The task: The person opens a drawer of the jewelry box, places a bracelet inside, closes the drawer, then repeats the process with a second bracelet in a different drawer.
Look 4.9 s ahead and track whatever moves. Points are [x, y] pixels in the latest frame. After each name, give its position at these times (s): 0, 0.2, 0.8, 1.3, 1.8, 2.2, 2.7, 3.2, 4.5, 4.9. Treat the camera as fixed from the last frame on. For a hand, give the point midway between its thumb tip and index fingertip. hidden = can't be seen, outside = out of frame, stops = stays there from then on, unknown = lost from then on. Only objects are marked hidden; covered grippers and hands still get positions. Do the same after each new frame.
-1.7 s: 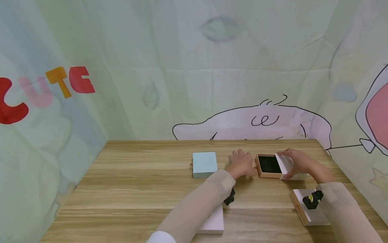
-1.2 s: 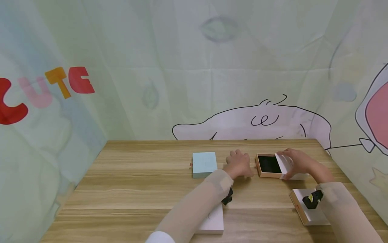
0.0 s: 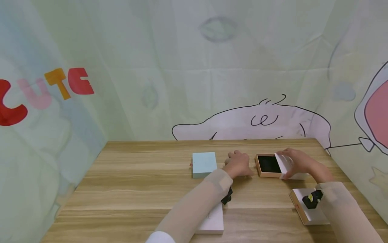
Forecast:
left hand: [241, 172] [243, 170] [247, 170] [252, 169] [256, 169] [258, 169] [260, 167] [263, 164] [268, 167] [268, 167]

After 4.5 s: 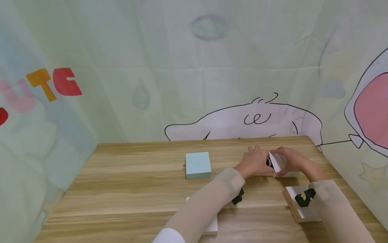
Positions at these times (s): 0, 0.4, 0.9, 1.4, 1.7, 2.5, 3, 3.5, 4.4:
left hand: [262, 166] [262, 166] [262, 165] [261, 166] [261, 164] [261, 163] [261, 164] [261, 162] [260, 157]

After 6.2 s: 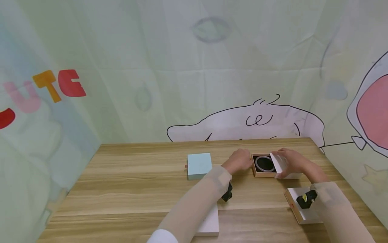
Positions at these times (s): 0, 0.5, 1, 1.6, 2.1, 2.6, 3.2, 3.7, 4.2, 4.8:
left hand: [240, 161] [241, 163] [241, 163] [241, 163] [242, 163] [244, 164] [246, 164] [248, 163] stops

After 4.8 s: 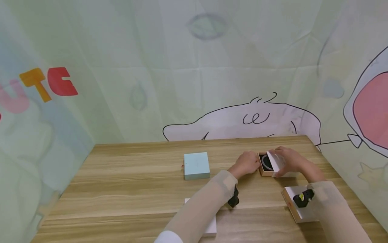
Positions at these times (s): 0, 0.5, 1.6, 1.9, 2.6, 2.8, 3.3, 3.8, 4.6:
left hand: [248, 163] [249, 163] [251, 164] [253, 164] [256, 165] stops

